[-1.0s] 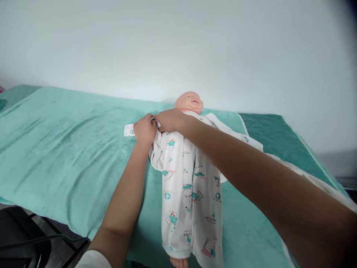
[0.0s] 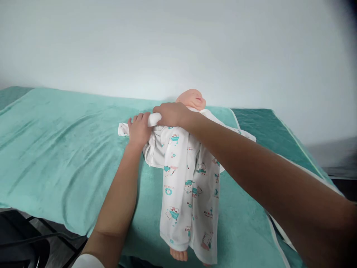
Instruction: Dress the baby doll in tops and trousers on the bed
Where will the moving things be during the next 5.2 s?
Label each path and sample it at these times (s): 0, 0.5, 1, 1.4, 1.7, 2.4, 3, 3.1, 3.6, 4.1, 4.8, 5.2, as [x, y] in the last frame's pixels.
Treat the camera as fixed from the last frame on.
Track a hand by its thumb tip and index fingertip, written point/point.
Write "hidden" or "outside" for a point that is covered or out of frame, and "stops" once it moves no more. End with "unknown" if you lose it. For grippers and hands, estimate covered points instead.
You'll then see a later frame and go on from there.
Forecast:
baby doll: [187, 134] [185, 127] [185, 127] [185, 127] [180, 120] [171, 121] [169, 118] [166, 117] [164, 130] [171, 121] [180, 130] [180, 130]
white trousers with teal print: [190, 186] [190, 186] [190, 186] [190, 186] [190, 186] [190, 186] [190, 186] [190, 186] [190, 186] [190, 186] [190, 186] [179, 179]
white baby top with teal print: [156, 149] [154, 148] [234, 160] [235, 160] [234, 154] [236, 151] [234, 149] [231, 148] [225, 147] [233, 150] stops
left hand: [149, 125]/[150, 114] [146, 126]/[147, 118] [152, 127]/[154, 113] [169, 122]/[176, 115] [216, 123]/[215, 125] [207, 125]/[209, 124] [203, 121]/[206, 117] [199, 119]/[203, 115] [189, 113]/[193, 108] [205, 123]/[209, 116] [169, 117]/[169, 114] [169, 125]/[165, 118]
right hand: [159, 123]/[157, 119] [211, 124]/[212, 117] [220, 125]/[214, 118] [214, 122]/[211, 117] [224, 123]/[218, 118] [221, 123]/[218, 119] [229, 125]/[221, 119] [228, 125]/[221, 120] [225, 124]/[223, 118] [248, 117]/[249, 113] [214, 122]/[208, 122] [194, 126]/[190, 119]

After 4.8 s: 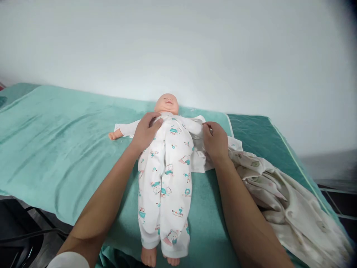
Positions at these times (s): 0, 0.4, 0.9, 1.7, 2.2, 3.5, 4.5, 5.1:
white trousers with teal print: [166, 179] [164, 178] [165, 185] [163, 187] [164, 195] [164, 179] [164, 187] [162, 191]
left hand: [160, 120]/[161, 117] [159, 127]/[158, 120] [163, 132]/[158, 133] [150, 135]/[151, 131] [152, 161]/[146, 167] [154, 141]/[149, 141] [149, 165]/[146, 169] [150, 168]/[145, 167]
right hand: [205, 126]/[201, 126] [183, 129]/[181, 123] [172, 141]/[183, 135] [183, 160]/[195, 169] [179, 160]/[190, 160] [180, 151]/[184, 153] [176, 158]/[186, 165] [174, 182]/[185, 189]

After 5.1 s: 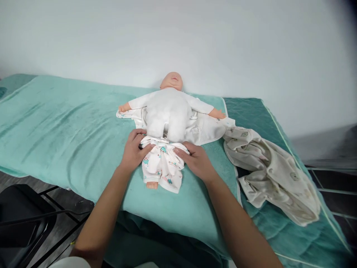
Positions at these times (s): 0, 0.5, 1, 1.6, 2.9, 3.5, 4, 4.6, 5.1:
baby doll: [168, 109] [168, 109] [168, 109] [168, 109] [168, 109] [168, 109] [168, 109] [171, 115] [121, 104]
white trousers with teal print: [163, 162] [163, 163] [159, 168] [143, 233] hidden [89, 182] [124, 150] [124, 156] [124, 156]
left hand: [153, 143]/[148, 143] [151, 167]/[146, 165] [149, 169]/[143, 166] [119, 240]/[125, 213] unknown
right hand: [174, 151]/[183, 159] [176, 150]/[178, 153] [162, 192]/[170, 167] outside/[161, 259] unknown

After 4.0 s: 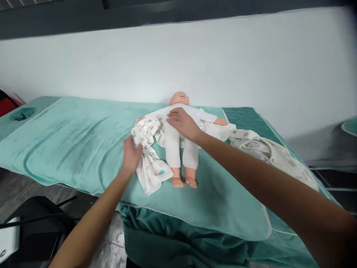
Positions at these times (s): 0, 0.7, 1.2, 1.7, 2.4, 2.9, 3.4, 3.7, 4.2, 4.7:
baby doll: [180, 131] [182, 122] [140, 115] [112, 117] stops
white trousers with teal print: [148, 153] [149, 158] [149, 158] [149, 158] [153, 158] [204, 150] [192, 128] [171, 143] [86, 176] outside
white baby top with teal print: [215, 131] [215, 131] [215, 131] [215, 131] [189, 131] [228, 141] [202, 142] [180, 142] [98, 181] outside
left hand: [144, 142]/[138, 133] [177, 125]/[179, 125] [129, 120]/[135, 123] [104, 122]/[109, 128] [150, 147]/[149, 149] [187, 129]/[191, 121] [181, 122]/[180, 109] [165, 148]/[162, 133] [88, 182]/[66, 177] [6, 254]/outside
right hand: [167, 118]/[170, 113] [179, 102]/[190, 101] [144, 98]/[156, 96] unknown

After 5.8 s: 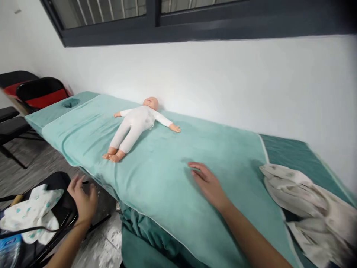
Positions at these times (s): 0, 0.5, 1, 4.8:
cream baby top: [318, 208] outside [252, 153] hidden
cream baby trousers: [284, 186] [295, 184] [259, 182] outside
left hand: [95, 185]/[88, 177] [217, 165]/[220, 159] [229, 156]/[225, 148] unknown
right hand: [192, 171]/[189, 167] [288, 188]/[306, 184] [245, 144]/[237, 142] [306, 196]/[323, 177]

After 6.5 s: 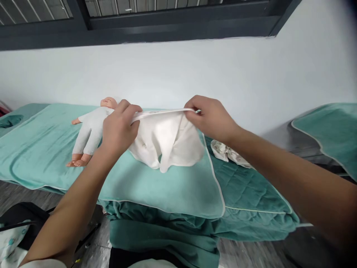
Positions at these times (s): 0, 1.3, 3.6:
baby doll: [96, 121] [96, 121] [118, 112]
cream baby top: [166, 138] [161, 150] [158, 135]
left hand: [135, 119]/[143, 113] [151, 137]/[148, 132] [106, 113]/[113, 118]
right hand: [188, 112]/[188, 116] [164, 138]/[170, 132] [121, 89]/[132, 89]

